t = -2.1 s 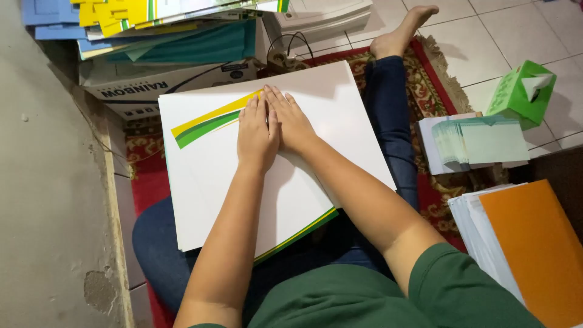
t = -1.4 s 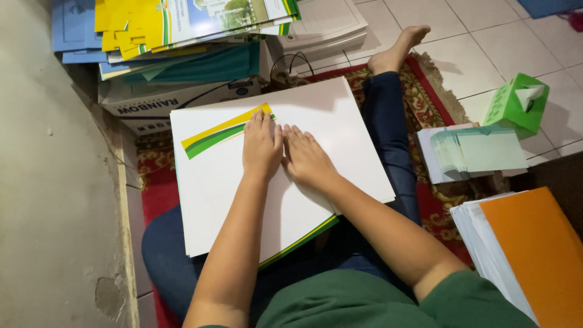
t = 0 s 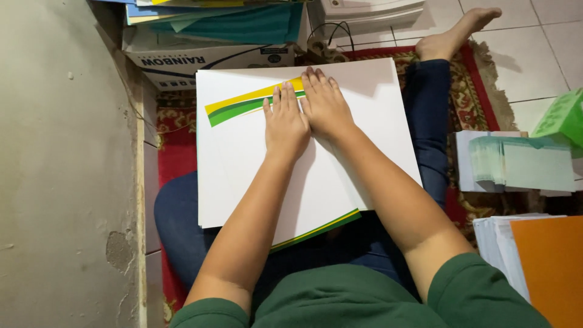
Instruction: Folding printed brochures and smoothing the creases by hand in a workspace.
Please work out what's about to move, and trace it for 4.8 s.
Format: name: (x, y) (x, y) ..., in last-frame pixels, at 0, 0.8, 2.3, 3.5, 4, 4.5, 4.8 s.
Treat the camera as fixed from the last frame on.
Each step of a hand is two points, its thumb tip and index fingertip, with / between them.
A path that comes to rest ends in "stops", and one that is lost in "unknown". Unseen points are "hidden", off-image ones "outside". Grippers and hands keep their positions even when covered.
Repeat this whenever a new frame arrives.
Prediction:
left hand: (301, 112)/(290, 85) (300, 110)/(290, 89) (313, 107)/(305, 84) (309, 106)/(301, 85) (308, 109)/(303, 90) stops
right hand: (300, 99)/(304, 74) (304, 114)/(302, 89) (320, 156)/(322, 128) (314, 132)/(312, 106) (318, 162)/(320, 133) (318, 154)/(318, 126) (324, 144)/(326, 114)

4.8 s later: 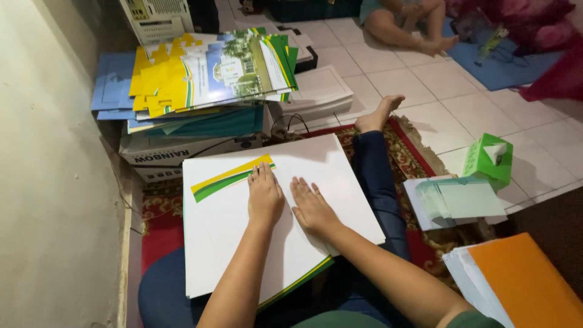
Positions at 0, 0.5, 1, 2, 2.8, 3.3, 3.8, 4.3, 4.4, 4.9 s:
left hand: (274, 183)/(267, 164) (284, 185)/(275, 167) (283, 184)/(275, 168) (286, 181)/(276, 168) (284, 183)/(274, 167) (278, 184)/(274, 164) (270, 178)/(262, 157) (270, 173)/(263, 157) (273, 173)/(266, 159) (280, 177)/(273, 161)
right hand: (293, 207)/(291, 183) (293, 209)/(287, 188) (294, 207)/(296, 182) (294, 208)/(293, 190) (291, 209)/(288, 189) (290, 214)/(286, 191) (280, 205)/(276, 181) (271, 182)/(267, 160) (273, 188)/(271, 166) (294, 233)/(295, 208)

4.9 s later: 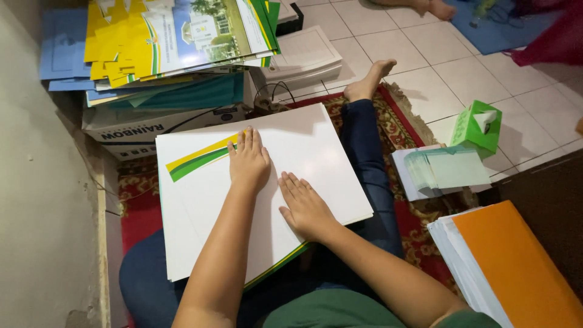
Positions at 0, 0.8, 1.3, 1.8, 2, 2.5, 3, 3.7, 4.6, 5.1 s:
yellow and green printed brochure: (240, 207) (241, 209) (242, 213) (248, 204) (245, 206) (246, 205) (246, 208) (245, 211) (218, 102) (203, 42)
left hand: (264, 149)/(256, 133) (262, 146)/(255, 129) (258, 150)/(252, 132) (261, 152)/(254, 134) (261, 150)/(254, 133) (261, 149)/(256, 132) (263, 152)/(257, 134) (262, 152)/(259, 129) (255, 188)/(229, 170) (272, 195)/(260, 174)
right hand: (281, 207)/(281, 181) (284, 213)/(284, 186) (272, 197)/(274, 171) (280, 191)/(279, 168) (274, 175)/(269, 153) (285, 201)/(283, 176) (290, 215)/(293, 189) (299, 191)/(296, 189) unknown

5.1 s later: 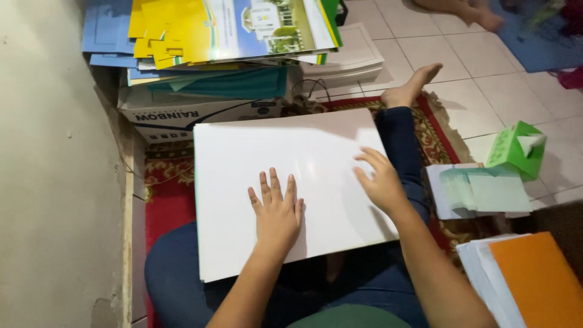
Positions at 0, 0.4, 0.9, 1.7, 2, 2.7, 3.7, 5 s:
yellow and green printed brochure: (296, 191) (289, 183) (293, 179) (318, 175) (321, 179) (242, 181) (254, 185) (259, 188)
left hand: (303, 201)/(292, 177) (322, 201)/(313, 178) (311, 199)/(308, 178) (308, 191)/(315, 183) (328, 192)/(329, 187) (216, 209)/(218, 210) (279, 191)/(274, 177) (290, 169)/(281, 144)
right hand: (353, 170)/(352, 160) (381, 186)/(388, 177) (380, 187)/(395, 169) (324, 230)/(333, 191) (324, 230)/(338, 189) (345, 223)/(333, 202) (324, 210)/(323, 186) (309, 208)/(306, 179)

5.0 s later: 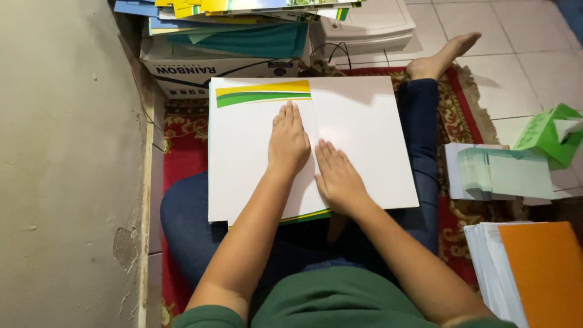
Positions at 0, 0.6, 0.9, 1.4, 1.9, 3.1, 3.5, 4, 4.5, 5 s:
left hand: (301, 132)/(296, 106) (302, 131)/(296, 108) (301, 131)/(295, 106) (302, 129)/(295, 106) (300, 126)/(294, 105) (320, 91)/(308, 67) (314, 114)/(305, 92) (304, 116)/(293, 94) (319, 139)/(317, 118) (311, 97)/(301, 77)
right hand: (316, 172)/(316, 144) (305, 116)/(307, 92) (314, 154)/(314, 128) (304, 115)/(310, 92) (303, 113)/(306, 89) (316, 169)/(320, 142) (311, 150)/(314, 127) (300, 118)/(304, 92) (319, 162)/(324, 135) (315, 162)/(324, 138)

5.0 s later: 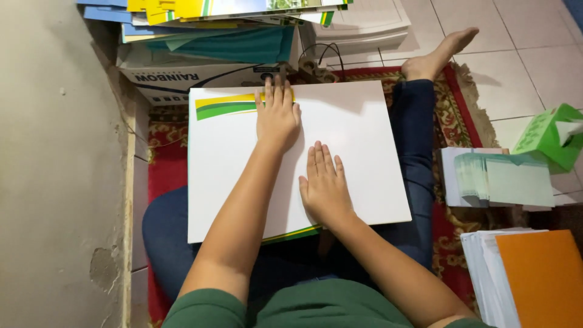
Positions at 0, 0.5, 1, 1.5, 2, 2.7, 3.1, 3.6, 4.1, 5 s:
yellow and green printed brochure: (255, 168) (250, 161) (253, 162) (253, 161) (256, 162) (256, 156) (265, 160) (263, 145) outside outside
left hand: (298, 106)/(287, 83) (289, 126)/(282, 104) (285, 123)/(279, 103) (283, 128)/(279, 102) (287, 128)/(283, 104) (305, 92)/(296, 70) (292, 131)/(284, 105) (285, 132)/(276, 101) (272, 145)/(258, 120) (301, 159)/(300, 111)
right hand: (302, 177)/(312, 150) (299, 186)/(305, 158) (290, 126)/(294, 100) (289, 126)/(293, 101) (299, 164)/(302, 138) (299, 189)/(303, 158) (306, 178)/(311, 149) (321, 157)/(316, 150) outside (309, 163)/(308, 128)

